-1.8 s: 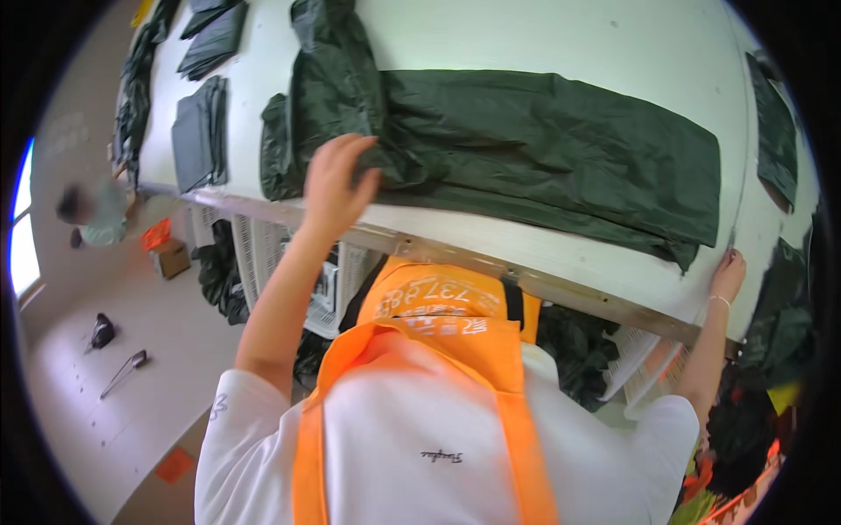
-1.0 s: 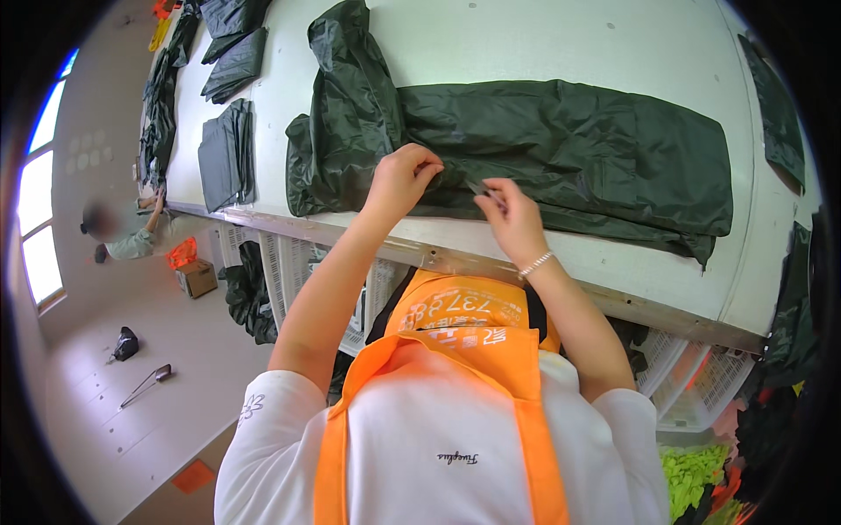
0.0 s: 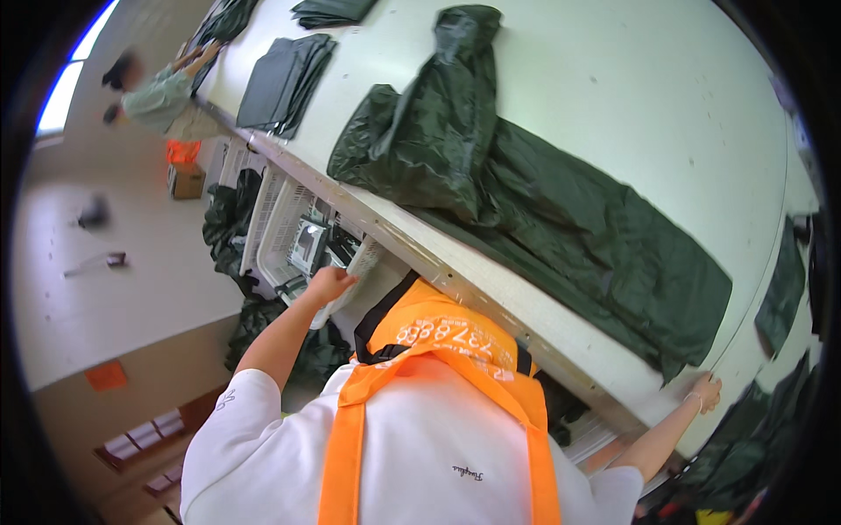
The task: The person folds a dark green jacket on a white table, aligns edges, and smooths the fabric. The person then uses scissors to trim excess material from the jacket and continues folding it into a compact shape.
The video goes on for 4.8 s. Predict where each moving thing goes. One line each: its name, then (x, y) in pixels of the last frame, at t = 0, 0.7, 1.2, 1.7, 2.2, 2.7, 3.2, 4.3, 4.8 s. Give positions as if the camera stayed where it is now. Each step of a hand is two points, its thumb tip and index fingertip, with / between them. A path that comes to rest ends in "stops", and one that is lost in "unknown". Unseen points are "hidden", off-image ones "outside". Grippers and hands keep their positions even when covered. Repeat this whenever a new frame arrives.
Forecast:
dark green rain trousers: (526, 203) (522, 198) (525, 192) (512, 239) (545, 219) (553, 227) (553, 230) (542, 221) (533, 220)
left hand: (356, 279)/(345, 283) (344, 235)/(341, 234) (392, 115)/(402, 83) (395, 109)/(396, 102) (470, 176)/(463, 123) (452, 172)/(453, 118) (430, 119)/(405, 86) (524, 142)/(522, 105) unknown
right hand: (716, 365)/(722, 374) (455, 18)/(465, 5) unknown

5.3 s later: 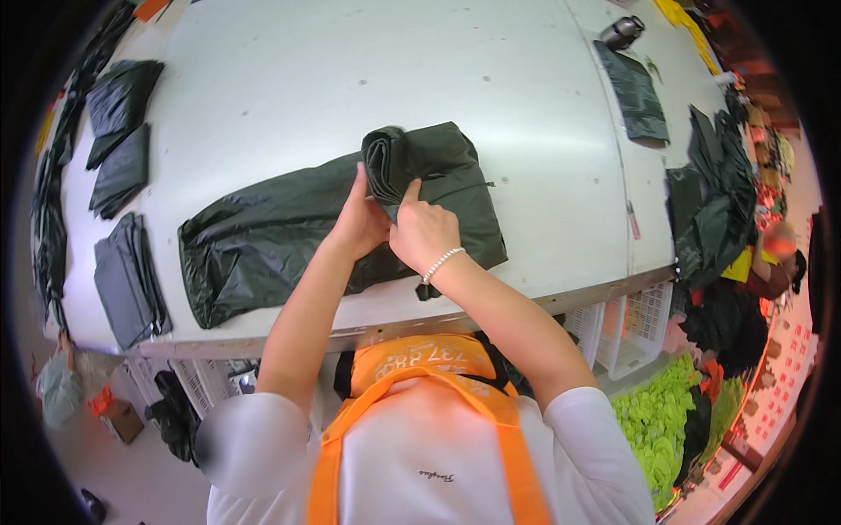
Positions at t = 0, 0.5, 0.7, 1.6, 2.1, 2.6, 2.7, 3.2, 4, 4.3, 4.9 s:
dark green rain trousers: (328, 223) (317, 229) (309, 229) (288, 252) (280, 264) (292, 272) (289, 268) (256, 261) (239, 259) (236, 254) (329, 212)
folded dark green jacket: (121, 173) (121, 173) (121, 173) (121, 173) (121, 173) (131, 175) (150, 177) (341, 221) (339, 233) (331, 235) (421, 183)
left hand: (373, 172)/(405, 183) (351, 166)/(377, 178) (361, 188)/(356, 190) (350, 230)/(316, 186) (363, 266)/(336, 201) (360, 251)/(341, 206) (352, 241)/(342, 203) (328, 248)/(328, 220) (211, 301)/(185, 327) (194, 298)/(201, 293) (379, 287)/(381, 268)
right hand: (401, 227)/(423, 188) (406, 184)/(412, 144) (391, 192)/(400, 152) (387, 214)/(375, 178) (177, 156)/(186, 168) (165, 157)/(170, 155) (201, 160)/(205, 157) (440, 246)/(439, 237) (360, 260)/(341, 231) (350, 257)/(327, 231) (387, 216)/(374, 206)

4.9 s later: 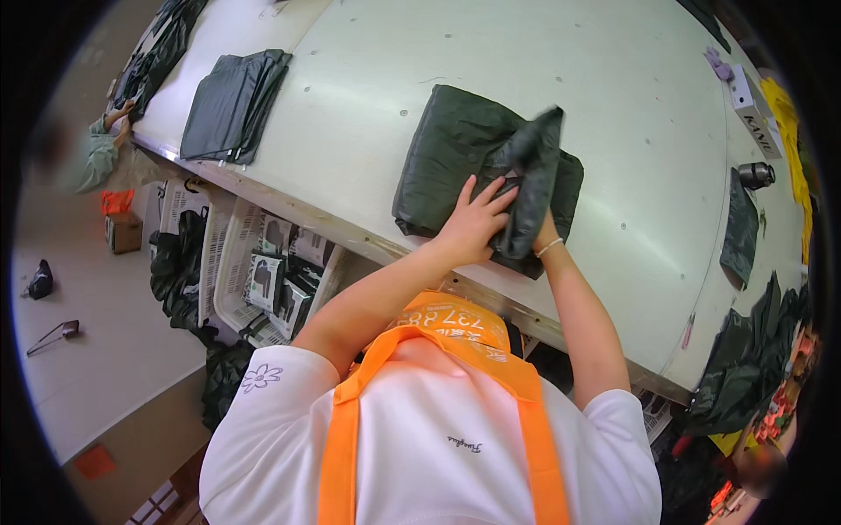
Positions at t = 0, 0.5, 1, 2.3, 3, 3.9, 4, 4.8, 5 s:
dark green rain trousers: (473, 157) (496, 193) (472, 217) (458, 203) (386, 102) (481, 142) (520, 191) (415, 203) (435, 180)
dark green zip pouch with printed front: (231, 109) (231, 109) (231, 109) (231, 109) (231, 109) (326, 117) (372, 125) (379, 104) (407, 87)
left hand: (486, 241)/(499, 226) (451, 221)/(459, 219) (416, 232)/(430, 224) (412, 245)/(389, 229) (388, 179)/(389, 164) (385, 175)/(380, 146) (408, 183)/(404, 155) (337, 149)/(342, 141) (368, 177)/(371, 171)
right hand: (526, 190)/(517, 177) (551, 229)/(566, 210) (485, 201)/(507, 161) (470, 232)/(538, 211) (358, 137)/(381, 115) (434, 176)/(451, 149) (471, 217)/(493, 196) (408, 232)/(421, 202) (413, 209)/(434, 186)

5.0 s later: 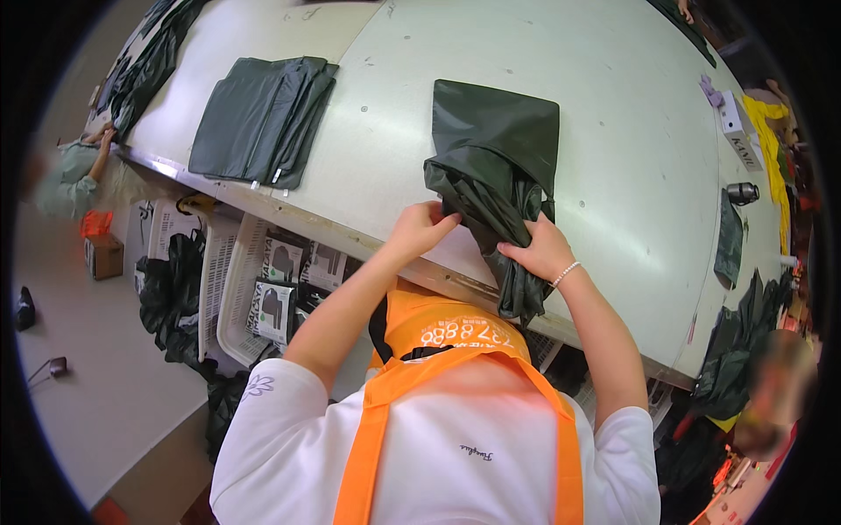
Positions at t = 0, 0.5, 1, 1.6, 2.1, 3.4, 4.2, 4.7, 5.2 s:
dark green rain trousers: (499, 217) (535, 261) (562, 243) (521, 220) (492, 205) (510, 192) (580, 196) (588, 205) (567, 220)
dark green zip pouch with printed front: (497, 129) (486, 166) (492, 159) (573, 170) (514, 135) (525, 133) (547, 139) (551, 155) (540, 169)
left hand: (446, 215)/(442, 207) (506, 287)/(494, 281) (546, 250)/(542, 250) (488, 224)/(526, 187) (483, 216)/(488, 210) (497, 267)/(488, 266) (529, 188)/(582, 183) (551, 203)/(580, 202) (543, 237)/(560, 238)
right hand: (503, 251)/(513, 227) (527, 236)/(538, 229) (491, 239)/(496, 220) (557, 182)/(571, 160) (521, 175)/(527, 165) (519, 230)/(513, 216) (554, 231)/(555, 213) (564, 231)/(568, 233) (552, 265)/(556, 255)

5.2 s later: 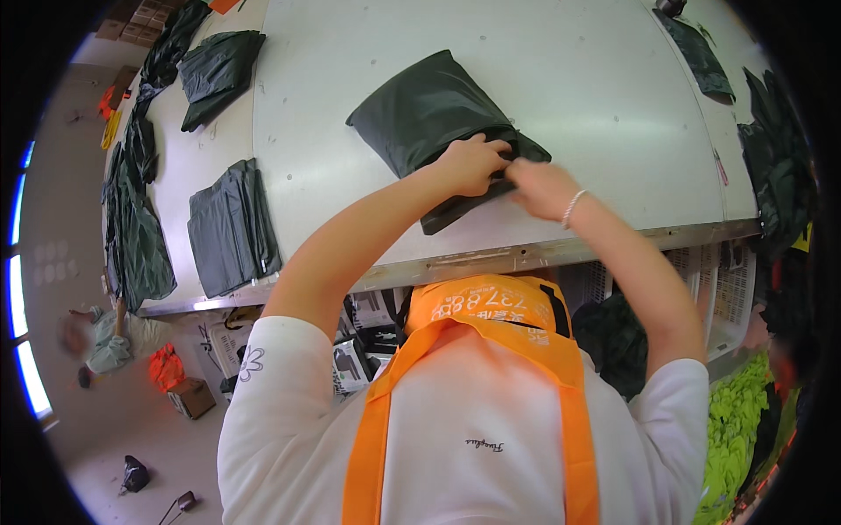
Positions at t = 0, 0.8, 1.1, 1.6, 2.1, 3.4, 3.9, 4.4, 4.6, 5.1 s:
dark green rain trousers: (499, 147) (499, 180) hidden hidden hidden hidden hidden hidden hidden hidden
dark green zip pouch with printed front: (434, 125) (460, 138) (458, 186) (440, 211) (443, 215) (450, 217) (451, 214) (449, 209) (441, 210) (437, 199)
left hand: (487, 178)/(507, 167) (518, 159)/(544, 139) (521, 227)/(531, 188) (518, 235)/(514, 190) (481, 174)/(476, 142) (457, 152)/(444, 131) (458, 133)/(452, 139) (456, 128)/(449, 136) (467, 133)/(445, 134) (496, 149)/(457, 128)
right hand: (513, 198)/(512, 186) (510, 214)/(511, 210) (522, 254)/(528, 253) (533, 230)/(542, 227) (505, 165)/(514, 153) (460, 129)/(461, 129) (479, 159)/(485, 156) (518, 254)/(519, 248) (519, 241)/(523, 239) (530, 236)/(528, 234)

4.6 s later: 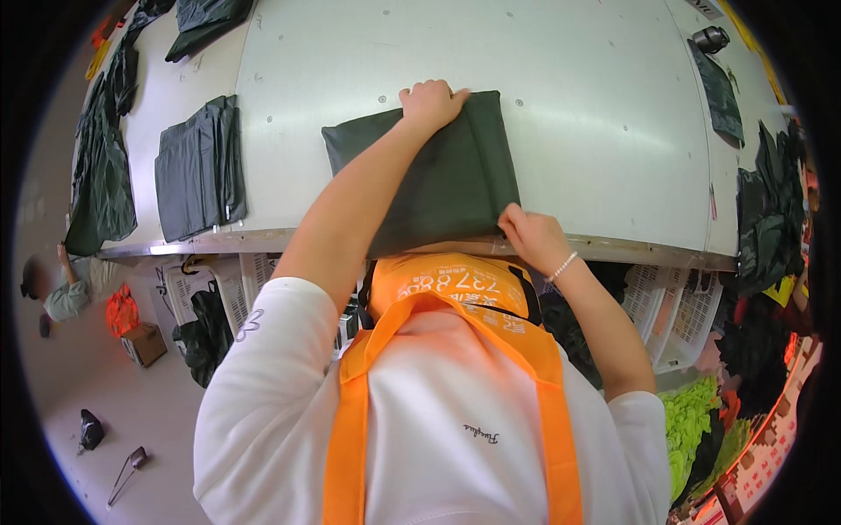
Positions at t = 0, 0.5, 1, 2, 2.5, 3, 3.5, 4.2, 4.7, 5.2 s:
dark green zip pouch with printed front: (427, 177) (427, 166) (481, 182) (307, 354) hidden hidden hidden hidden hidden hidden
crumpled dark green rain garment: hidden hidden hidden hidden (588, 331) (582, 315) (633, 370) (635, 404) (630, 405) (709, 384)
left hand: (472, 104)/(447, 100) (504, 128)/(468, 97) (431, 239)/(384, 224) (335, 337)/(316, 329) (594, 246)/(610, 220) (629, 242)/(651, 225) (609, 307)/(618, 287) (607, 447)/(607, 449) (611, 408)/(613, 408) (647, 351)/(663, 314)
right hand: (505, 226)/(509, 224) (518, 223)/(515, 220) (551, 192)/(554, 195) (456, 310)/(460, 303) (558, 329)/(556, 328) (566, 306)/(573, 298) (638, 394)/(633, 385) (632, 382)/(645, 365) (657, 377)/(653, 377) (629, 452)/(637, 446)

